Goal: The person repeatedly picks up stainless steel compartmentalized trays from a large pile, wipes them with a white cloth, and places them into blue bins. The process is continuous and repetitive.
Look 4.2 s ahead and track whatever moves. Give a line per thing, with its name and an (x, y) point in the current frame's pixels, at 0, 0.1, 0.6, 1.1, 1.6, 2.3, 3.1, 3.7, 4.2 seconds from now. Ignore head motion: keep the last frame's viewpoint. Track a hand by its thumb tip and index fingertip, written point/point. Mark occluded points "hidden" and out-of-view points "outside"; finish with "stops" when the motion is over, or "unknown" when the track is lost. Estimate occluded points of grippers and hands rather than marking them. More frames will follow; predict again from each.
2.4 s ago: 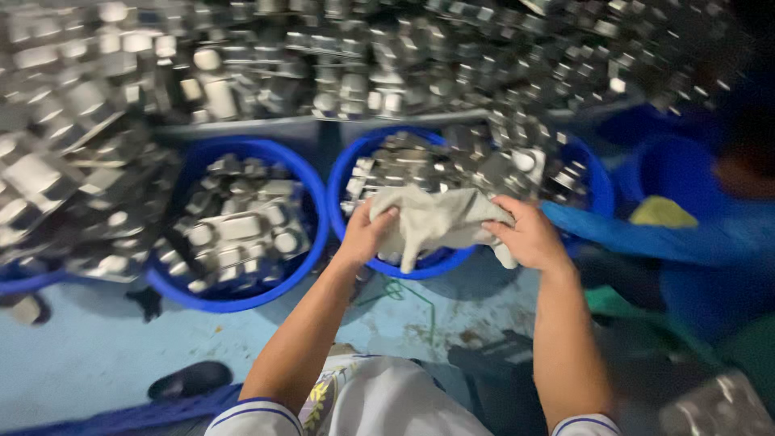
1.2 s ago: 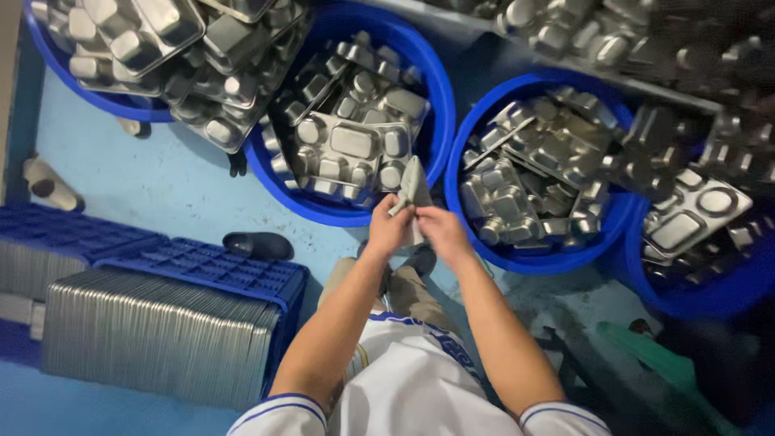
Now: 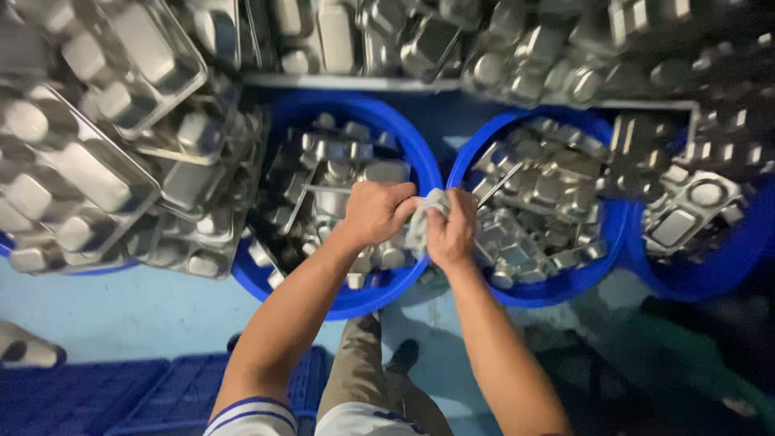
white cloth: (426, 218) (455, 217) (559, 212) (765, 204) outside (750, 217) outside outside (694, 187)
steel compartment tray: (357, 206) (393, 215) (508, 152) outside outside outside outside outside outside
left hand: (421, 207)/(404, 208) (410, 193)/(398, 204) (312, 169)/(363, 123) (535, 223)/(485, 165) (631, 305)/(563, 196) (567, 266)/(618, 194) (523, 272)/(555, 258) (473, 251)/(533, 190) (449, 278)/(535, 187)
right hand: (428, 213)/(441, 195) (458, 202)/(471, 180) (593, 177)/(558, 169) outside outside outside outside outside (672, 263)/(644, 212)

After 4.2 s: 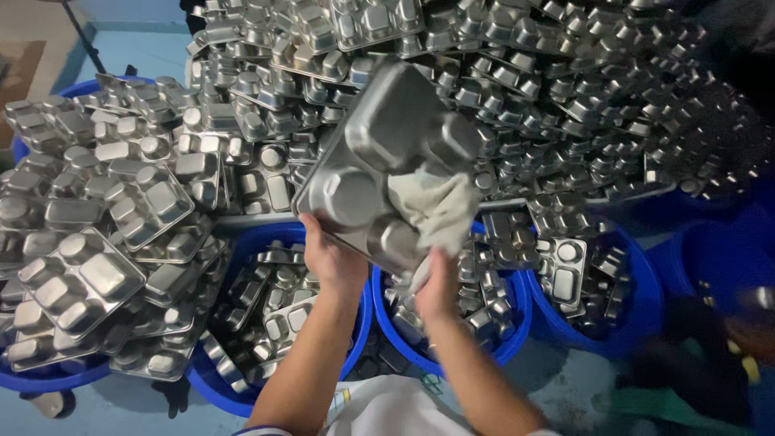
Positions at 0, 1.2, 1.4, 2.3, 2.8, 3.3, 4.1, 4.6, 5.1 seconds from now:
white cloth: (436, 212) (514, 196) (516, 206) (389, 240) (622, 422) outside outside (519, 361) (356, 336)
steel compartment tray: (387, 167) (406, 239) (393, 211) (379, 204) (515, 274) outside outside outside hidden
left hand: (302, 217)/(329, 190) (336, 312)/(333, 281) (310, 243)/(254, 180) (317, 240)/(323, 209) (424, 250)/(453, 239) outside/(637, 426) outside (507, 376)/(502, 340) (340, 320)/(350, 309)
right hand: (441, 246)/(432, 232) (477, 182)/(474, 156) (491, 189)/(488, 151) (385, 260)/(394, 224) (616, 422)/(651, 402) outside outside (547, 347)/(538, 330) (381, 344)/(374, 325)

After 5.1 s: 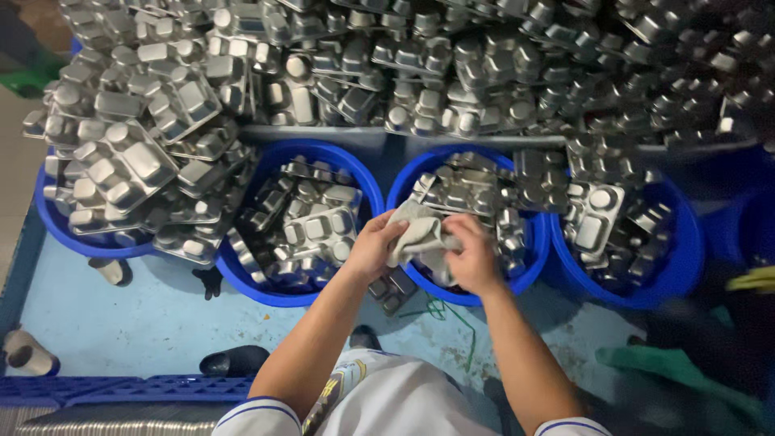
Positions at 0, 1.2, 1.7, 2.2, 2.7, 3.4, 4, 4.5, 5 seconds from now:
white cloth: (421, 239) (458, 206) (547, 208) (551, 214) (489, 171) (387, 256) (392, 255) (369, 197) (410, 187)
steel compartment tray: (320, 234) (320, 234) (320, 234) (320, 234) (320, 234) (320, 234) (338, 182) (335, 179) (343, 152)
left hand: (406, 222)/(416, 213) (438, 204)/(443, 188) (515, 212)/(513, 208) (523, 211)/(515, 215) (440, 154)/(411, 124) (371, 245)/(365, 236) (313, 177)/(316, 181) (319, 214)/(326, 208) (315, 196)/(327, 187)
right hand: (447, 248)/(443, 228) (476, 180)/(476, 169) (569, 174)/(559, 162) (591, 168)/(585, 164) (551, 157)/(543, 127) (401, 255)/(397, 236) (410, 255)/(412, 257) (364, 225)/(365, 215) (420, 193)/(415, 196)

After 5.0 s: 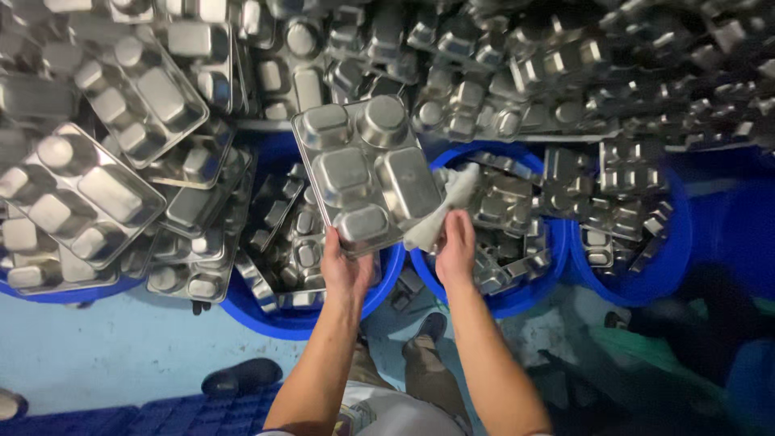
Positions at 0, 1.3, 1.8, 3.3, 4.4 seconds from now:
white cloth: (444, 206) (467, 257) (651, 269) (552, 225) (695, 229)
steel compartment tray: (367, 173) (575, 169) (689, 214) (568, 196) (584, 304)
left hand: (330, 228)/(345, 214) (358, 177)/(397, 148) (549, 246)/(550, 247) (396, 235)/(428, 256) (467, 279)/(470, 201)
right hand: (459, 217)/(450, 216) (530, 236)/(523, 223) (562, 344)/(611, 290) (581, 212)/(572, 195) (634, 253)/(676, 238)

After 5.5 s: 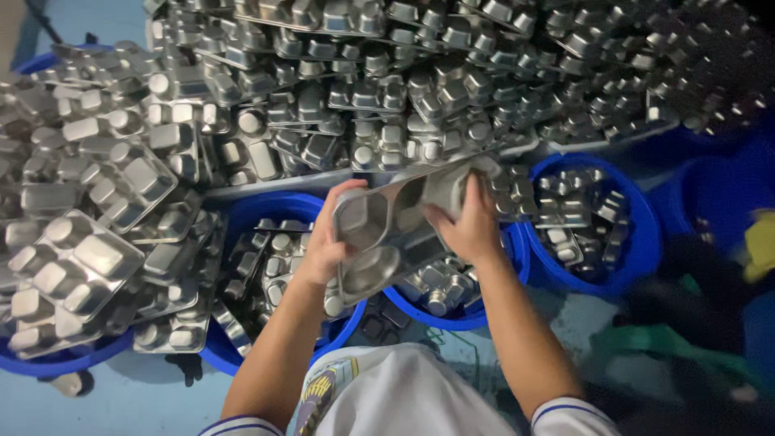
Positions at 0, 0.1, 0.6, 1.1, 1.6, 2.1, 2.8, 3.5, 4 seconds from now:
white cloth: (451, 194) (449, 220) (406, 275) (443, 355) outside outside outside (710, 356) (470, 248)
steel compartment tray: (406, 224) (392, 230) (471, 268) (577, 320) outside outside outside outside hidden
left hand: (352, 250)/(361, 184) (351, 257)/(362, 186) (418, 265)/(430, 221) (492, 301)/(512, 257) (711, 334)/(713, 335) (744, 406)/outside (730, 407)/(768, 387) (685, 365)/(690, 337) (445, 254)/(411, 208)
right hand: (433, 206)/(466, 171) (431, 208)/(454, 182) (387, 300)/(408, 263) (462, 339)/(475, 321) outside outside outside (758, 358)/(750, 323) (511, 237)/(494, 217)

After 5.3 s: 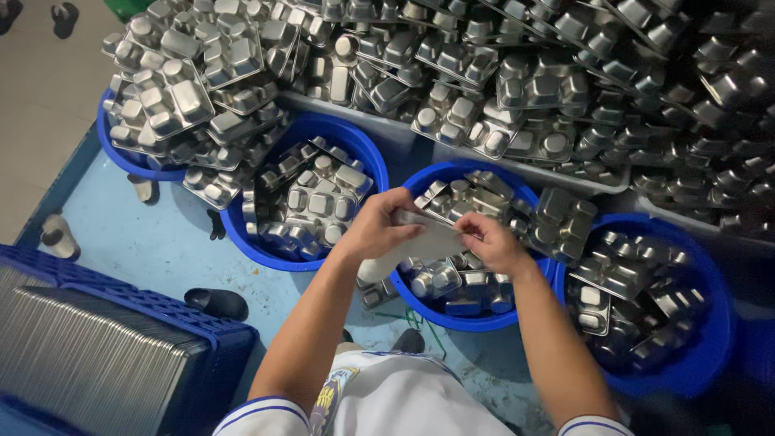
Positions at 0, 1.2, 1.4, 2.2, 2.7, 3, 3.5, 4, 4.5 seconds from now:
white cloth: (409, 242) (456, 247) (450, 259) (395, 277) (376, 309) (371, 309) (379, 165) (373, 168) (379, 195)
steel compartment tray: (315, 214) (315, 214) (315, 214) (315, 214) (351, 235) (351, 231) (388, 129) (389, 111) (463, 115)
left hand: (420, 231)/(412, 217) (448, 245)/(457, 231) (435, 249)/(444, 245) (365, 243)/(369, 240) (334, 219)/(326, 223) (347, 222)/(342, 229) (346, 158)/(352, 165) (342, 163)/(357, 176) (380, 193)/(393, 190)
right hand: (458, 240)/(456, 234) (489, 253)/(454, 239) (477, 257)/(451, 246) (422, 270)/(403, 266) (401, 302)/(390, 297) (399, 302)/(387, 297) (373, 195)/(395, 173) (343, 204)/(383, 161) (370, 208)/(388, 174)

